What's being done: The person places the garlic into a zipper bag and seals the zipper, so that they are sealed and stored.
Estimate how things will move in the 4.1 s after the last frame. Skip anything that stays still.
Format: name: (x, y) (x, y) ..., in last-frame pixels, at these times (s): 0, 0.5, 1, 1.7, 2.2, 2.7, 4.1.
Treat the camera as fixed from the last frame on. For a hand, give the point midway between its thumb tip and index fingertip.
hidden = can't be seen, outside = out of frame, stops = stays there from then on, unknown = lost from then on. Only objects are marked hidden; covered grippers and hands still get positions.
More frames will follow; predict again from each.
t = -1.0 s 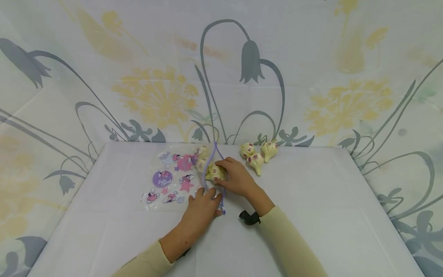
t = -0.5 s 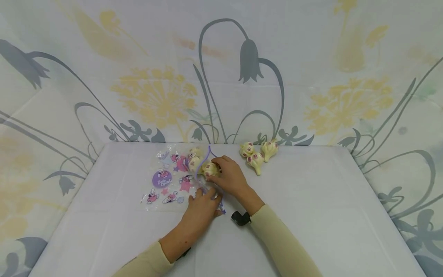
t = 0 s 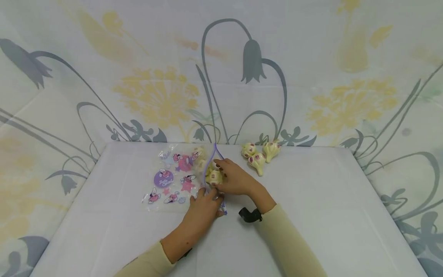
garlic bulb: (215, 176) (212, 176) (202, 168) stops
right hand: (217, 173) (213, 175) (213, 171) (214, 173) (224, 169) (249, 157) (258, 161)

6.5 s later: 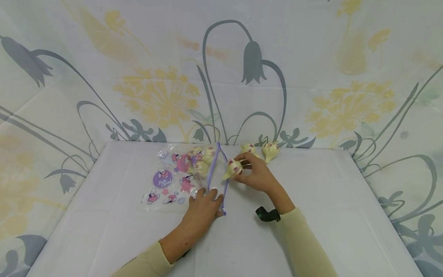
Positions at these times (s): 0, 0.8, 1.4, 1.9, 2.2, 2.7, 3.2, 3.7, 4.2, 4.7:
garlic bulb: (234, 168) (219, 179) (216, 178) (209, 176) (209, 175) (206, 170) (203, 168) stops
right hand: (236, 169) (227, 171) (217, 176) (213, 173) (212, 172) (214, 170) (214, 166) (215, 167) (228, 163) (253, 148)

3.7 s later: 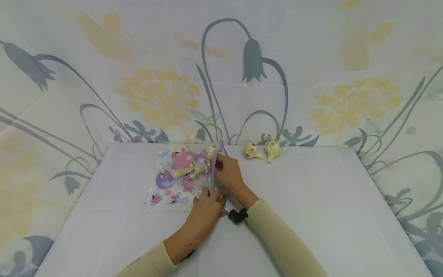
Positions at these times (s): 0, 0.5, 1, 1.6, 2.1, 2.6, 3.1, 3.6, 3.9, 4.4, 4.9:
garlic bulb: (273, 150) (273, 150) (273, 150) (273, 150) (273, 149) (275, 150) (279, 153) (280, 157) (281, 158) (279, 159) (268, 158)
right hand: (218, 167) (230, 162) (256, 147) (272, 143) (273, 145) (275, 147) (280, 151) (281, 156) (280, 156) (277, 158) (267, 157)

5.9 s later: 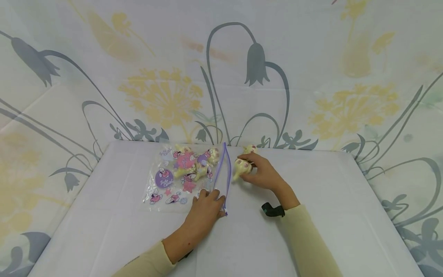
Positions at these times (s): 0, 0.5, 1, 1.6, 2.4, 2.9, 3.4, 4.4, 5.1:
garlic bulb: (242, 167) (234, 170) (229, 170) (225, 171) (212, 168) (204, 168) (200, 168) stops
right hand: (241, 167) (234, 169) (232, 170) (228, 169) (217, 170) (216, 167) (215, 168) (235, 156) (253, 150)

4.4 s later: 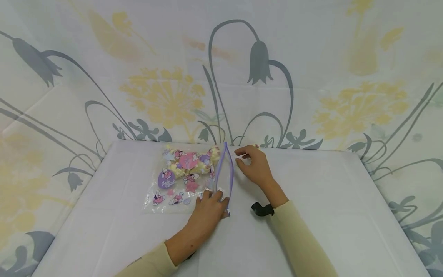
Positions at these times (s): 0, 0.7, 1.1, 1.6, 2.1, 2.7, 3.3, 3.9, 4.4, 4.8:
garlic bulb: (254, 152) (254, 152) (254, 153) (253, 154) (251, 155) (241, 162) (233, 168) (226, 170) (222, 169) (218, 168)
right hand: (238, 155) (256, 149) (255, 153) (255, 154) (252, 154) (242, 161) (234, 167) (229, 168) (225, 168) (222, 168)

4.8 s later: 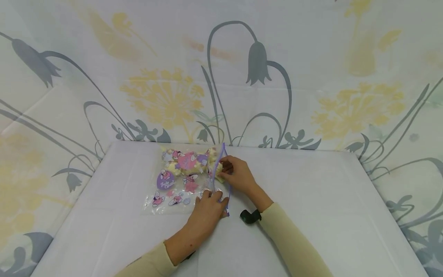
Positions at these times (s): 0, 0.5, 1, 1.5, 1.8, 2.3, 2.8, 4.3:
garlic bulb: (217, 168) (211, 168) (209, 168) (205, 169) stops
right hand: (221, 168) (218, 169) (221, 168) (219, 167) (221, 168) (224, 172) (227, 175) (240, 194)

